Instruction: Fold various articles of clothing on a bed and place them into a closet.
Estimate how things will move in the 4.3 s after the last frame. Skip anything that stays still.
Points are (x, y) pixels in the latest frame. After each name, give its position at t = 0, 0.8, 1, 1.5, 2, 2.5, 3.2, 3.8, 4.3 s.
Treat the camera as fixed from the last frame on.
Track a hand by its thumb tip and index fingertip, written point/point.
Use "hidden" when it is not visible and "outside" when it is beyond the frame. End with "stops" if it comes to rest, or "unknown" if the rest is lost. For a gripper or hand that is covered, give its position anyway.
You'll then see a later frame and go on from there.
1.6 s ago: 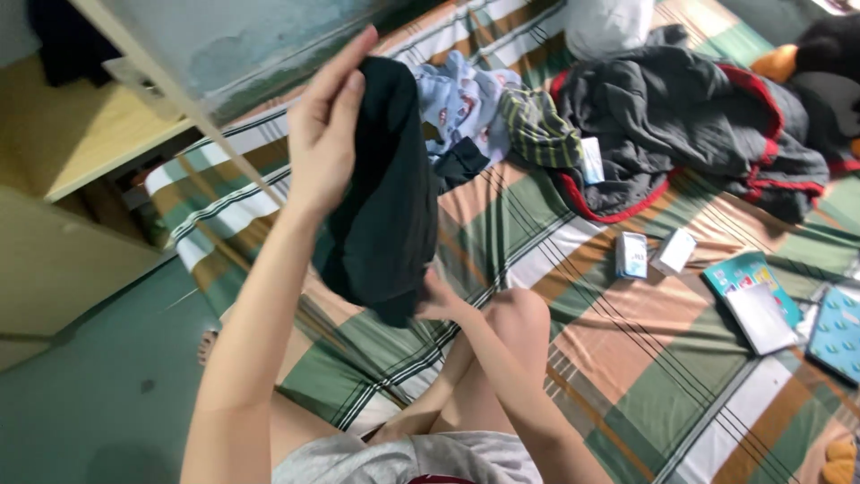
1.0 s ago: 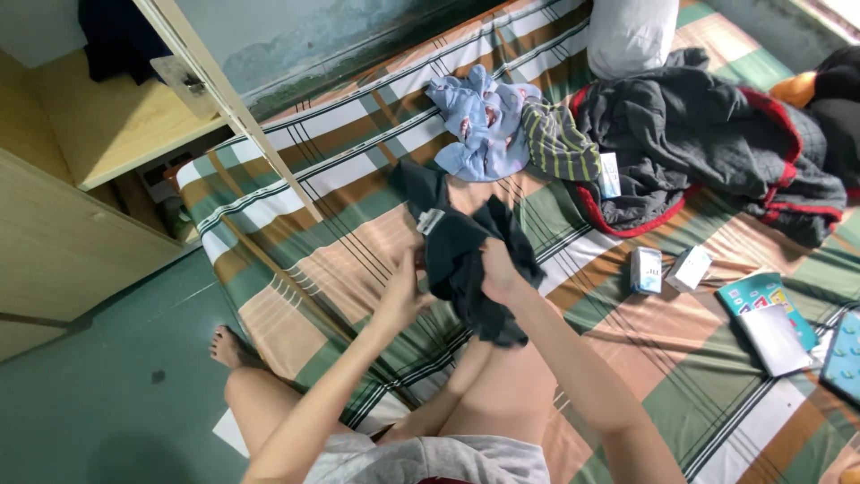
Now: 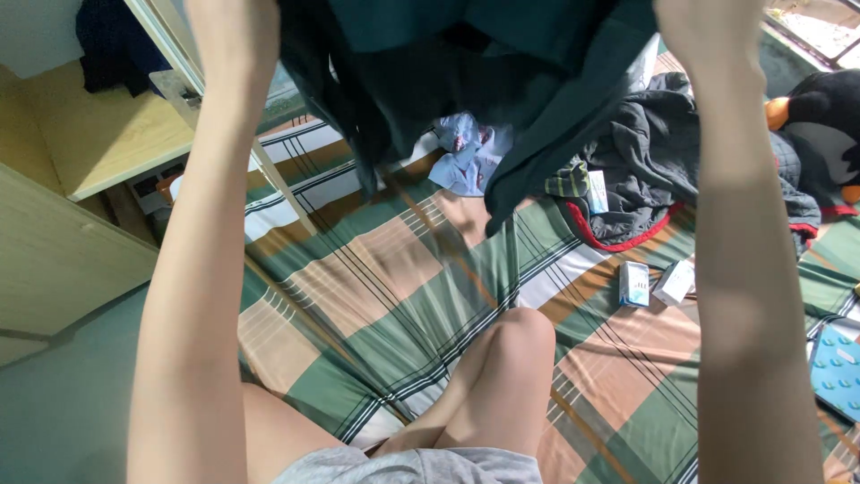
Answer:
dark green polo shirt: (441, 251) (419, 262) (427, 237) (427, 242) (424, 242) (425, 267) (412, 259) (413, 262) (413, 266)

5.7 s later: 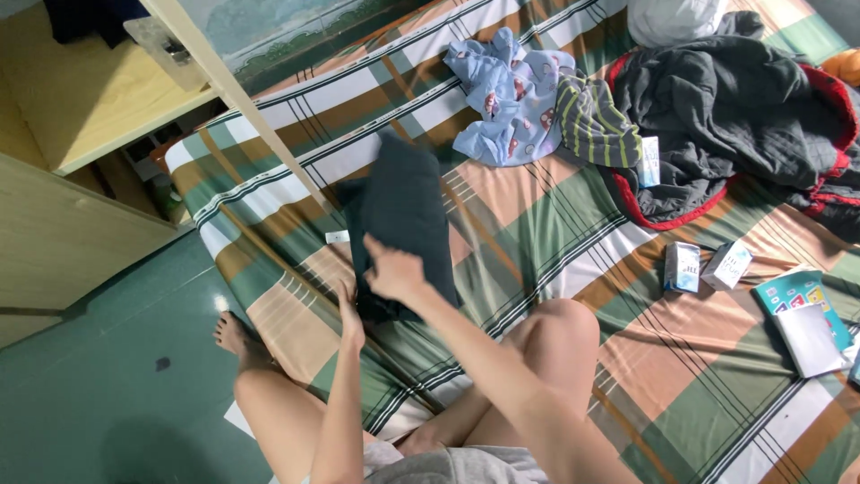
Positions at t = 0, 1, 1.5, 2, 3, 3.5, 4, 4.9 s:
dark green polo shirt: (400, 229) (377, 280) stops
gray shirt with yellow-green stripes: (597, 122) (597, 122) (597, 122) (579, 102) (490, 217) (417, 255) (424, 225) (437, 213)
left hand: (346, 284)/(357, 276) (420, 285)/(401, 256) (421, 272)/(418, 252) (422, 272)/(420, 250) (499, 205)/(488, 193) (374, 201)/(398, 188) (284, 261)/(297, 252) (262, 155)/(284, 153)
right hand: (373, 276)/(368, 241) (419, 329)/(432, 294) (525, 192)/(525, 187) (592, 136)/(594, 135) (503, 152)/(504, 139) (456, 284)/(450, 263) (534, 212)/(519, 206) (595, 129)/(576, 150)

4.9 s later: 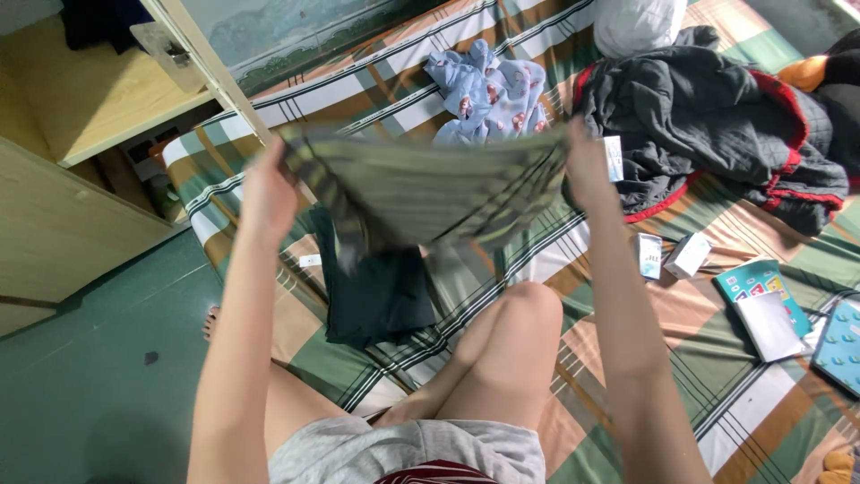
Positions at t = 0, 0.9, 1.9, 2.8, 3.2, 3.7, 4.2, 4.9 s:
gray shirt with yellow-green stripes: (430, 186) (439, 218) (483, 114) (456, 232) (461, 226) (426, 223) (358, 245) (361, 220)
left hand: (275, 140)/(294, 140) (363, 247)/(345, 239) (399, 102)/(408, 84) (422, 232)/(406, 214) (450, 258)/(429, 249) (408, 291)/(396, 304) (421, 344)/(419, 335) (401, 254)/(391, 229)
right hand: (574, 123)/(558, 144) (509, 233)/(526, 213) (551, 95)/(555, 76) (495, 230)/(519, 219) (490, 243)/(504, 262) (438, 205)/(446, 194) (381, 239)/(400, 224) (435, 259)/(436, 250)

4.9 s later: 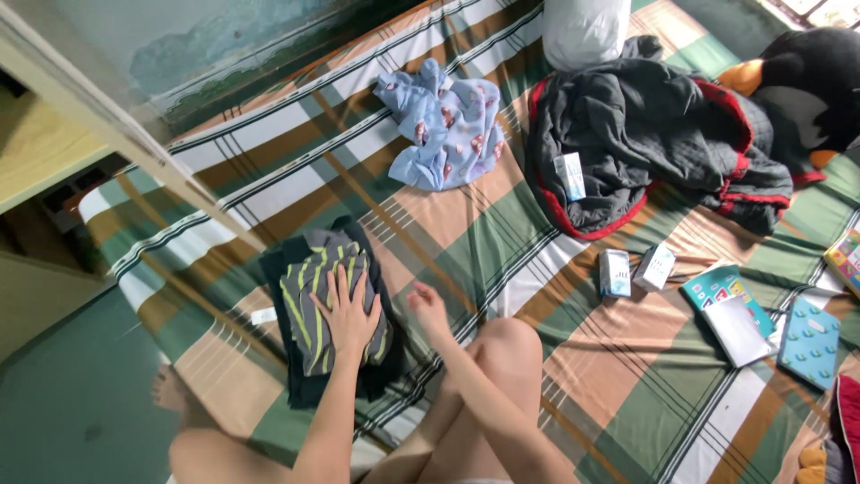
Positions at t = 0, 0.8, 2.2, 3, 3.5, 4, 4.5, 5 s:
light blue bear-print shorts: (442, 126) (407, 91) (449, 307) (437, 446) (416, 340) (430, 347) (485, 286) (473, 303)
left hand: (378, 296)/(364, 270) (377, 294)/(370, 273) (382, 337)/(364, 313) (300, 319)/(317, 309) (328, 298)/(316, 287) (416, 338)/(420, 326) (441, 218)/(420, 174) (409, 359)/(422, 334)
right hand: (414, 291)/(414, 280) (462, 177)/(461, 170) (426, 326)/(434, 292) (516, 240)/(510, 224) (457, 265)/(460, 262) (405, 286)/(413, 278) (450, 220)/(445, 190) (442, 374)/(438, 354)

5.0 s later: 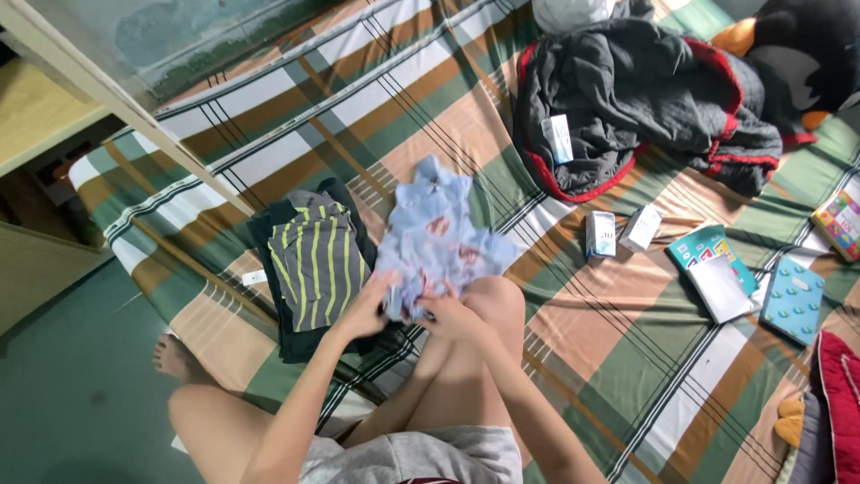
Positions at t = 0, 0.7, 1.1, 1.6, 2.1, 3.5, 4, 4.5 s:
light blue bear-print shorts: (437, 242) (433, 217) (433, 213) (415, 237) (327, 262) (318, 261) stops
left hand: (386, 307)/(398, 283) (413, 216)/(384, 194) (431, 216)/(403, 209) (409, 241)/(420, 238) (315, 285)/(299, 266) unknown
right hand: (418, 321)/(414, 302) (453, 225)/(493, 228) (438, 217)/(475, 220) (440, 213)/(414, 224) (337, 251)/(342, 247) (326, 292)/(329, 258) stops

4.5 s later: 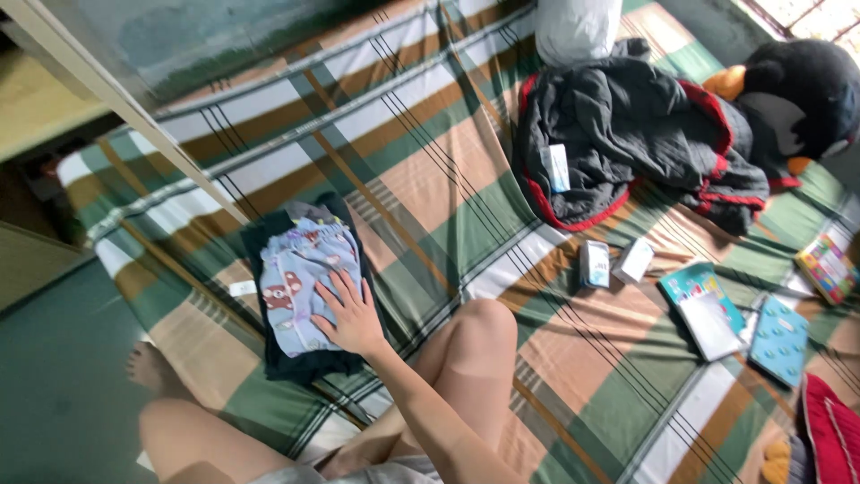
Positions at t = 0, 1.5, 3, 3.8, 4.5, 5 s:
dark green polo shirt: (306, 364) (396, 383) outside outside outside (6, 63)
gray shirt with yellow-green stripes: (312, 215) (391, 340) outside outside outside outside
light blue bear-print shorts: (309, 286) (361, 323) (2, 110) (10, 45) (3, 43) (37, 64)
left hand: (315, 481)/(281, 449) (338, 334)/(344, 330) outside outside outside outside/(10, 192)
right hand: (312, 319)/(317, 284) (379, 315)/(378, 296) outside outside outside (184, 230)/(185, 225)

